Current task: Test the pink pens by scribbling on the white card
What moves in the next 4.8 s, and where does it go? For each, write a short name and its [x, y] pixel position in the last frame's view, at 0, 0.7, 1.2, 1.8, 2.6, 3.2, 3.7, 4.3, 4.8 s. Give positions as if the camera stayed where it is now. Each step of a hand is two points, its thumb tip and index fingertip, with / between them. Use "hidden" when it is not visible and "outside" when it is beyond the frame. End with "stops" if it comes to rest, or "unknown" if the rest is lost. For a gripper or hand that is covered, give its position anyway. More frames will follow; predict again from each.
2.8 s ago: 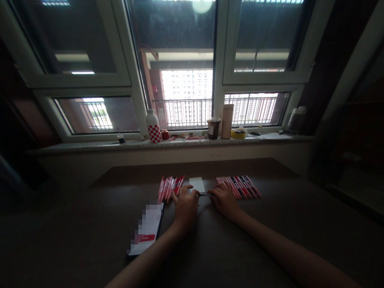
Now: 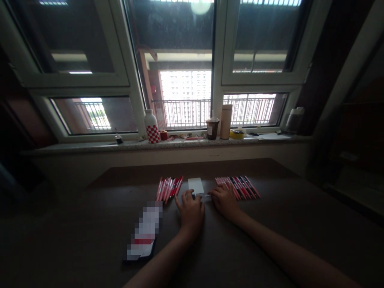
left hand: [203, 204]/[202, 198] [204, 204]/[203, 201] [204, 205]/[203, 201] [205, 203]/[208, 203] [207, 205]/[209, 204] [207, 204]/[206, 200] [205, 204]/[204, 195] [201, 203]/[189, 190] [200, 204]/[189, 191]

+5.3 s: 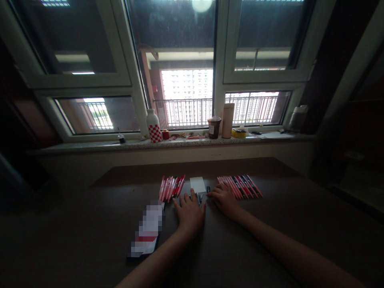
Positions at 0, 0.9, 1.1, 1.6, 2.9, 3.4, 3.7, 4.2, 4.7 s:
left hand: [203, 203]/[192, 189] [200, 205]/[187, 197] [200, 205]/[186, 197] [199, 206]/[187, 197] [199, 205]/[187, 195] [202, 205]/[200, 197] [202, 205]/[202, 200] [202, 204]/[202, 198] [203, 202]/[201, 195]
right hand: [212, 198]/[207, 196] [216, 196]/[210, 191] [214, 195]/[210, 191] [204, 196]/[201, 192] [207, 193]/[205, 193] stops

